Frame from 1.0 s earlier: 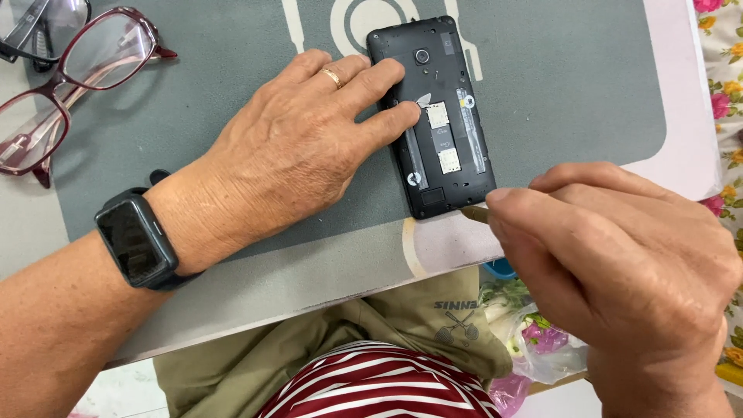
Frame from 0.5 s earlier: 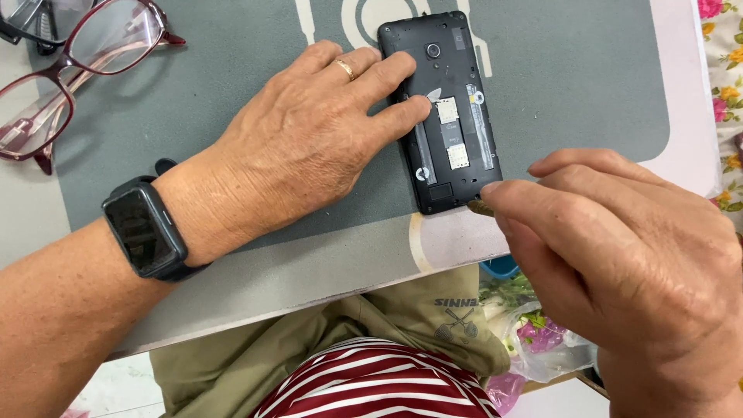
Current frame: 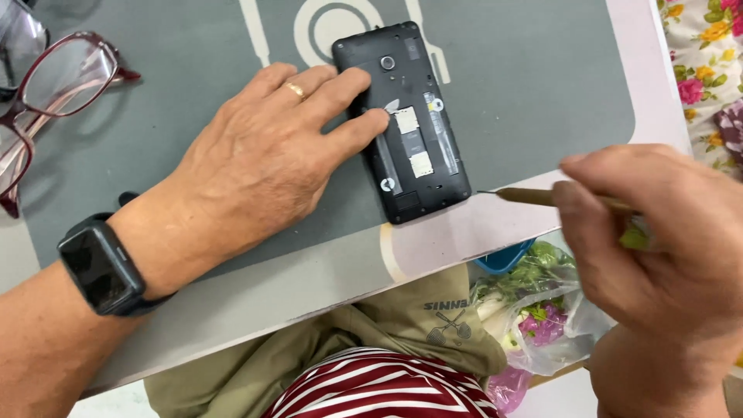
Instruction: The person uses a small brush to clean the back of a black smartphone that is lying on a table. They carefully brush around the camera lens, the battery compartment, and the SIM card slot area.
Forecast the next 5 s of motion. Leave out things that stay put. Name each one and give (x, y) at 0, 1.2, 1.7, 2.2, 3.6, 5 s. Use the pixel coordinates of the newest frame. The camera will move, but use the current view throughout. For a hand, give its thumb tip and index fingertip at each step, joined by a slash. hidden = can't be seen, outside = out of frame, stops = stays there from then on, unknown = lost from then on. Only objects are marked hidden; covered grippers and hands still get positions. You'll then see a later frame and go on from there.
small gold precision screwdriver: (543, 197) (513, 195) (564, 81) outside (500, 68) (519, 179)
left hand: (306, 121)/(368, 113) (307, 130)/(373, 111) (333, 154)/(382, 115) (348, 158)/(375, 116) (344, 149)/(369, 117) (337, 149)/(375, 127)
right hand: (565, 182)/(572, 163) (542, 162)/(525, 176) (619, 49)/(628, 18) outside (523, 30)/(526, 1) (537, 154)/(539, 132)

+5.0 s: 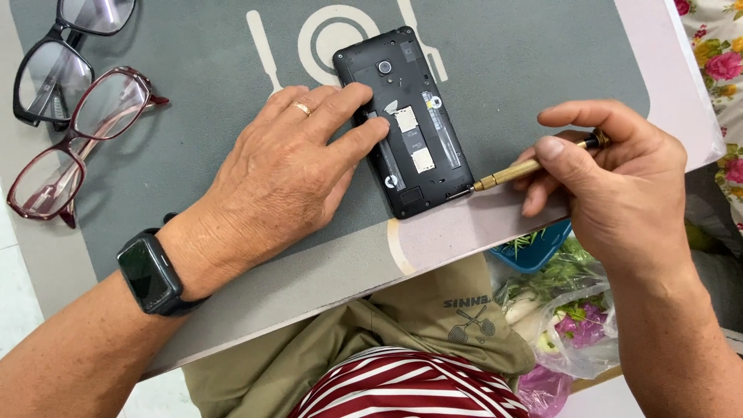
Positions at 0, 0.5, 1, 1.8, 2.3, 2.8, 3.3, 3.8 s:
small gold precision screwdriver: (525, 167) (525, 166) (527, 168) hidden hidden (479, 187) (447, 193) (489, 169)
right hand: (541, 141)/(542, 119) (541, 139)/(544, 121) (547, 141)/(551, 125) (489, 198)/(458, 182) (469, 190)/(430, 182) (495, 179)/(455, 147) (467, 178)/(436, 164) (466, 159)/(438, 129)

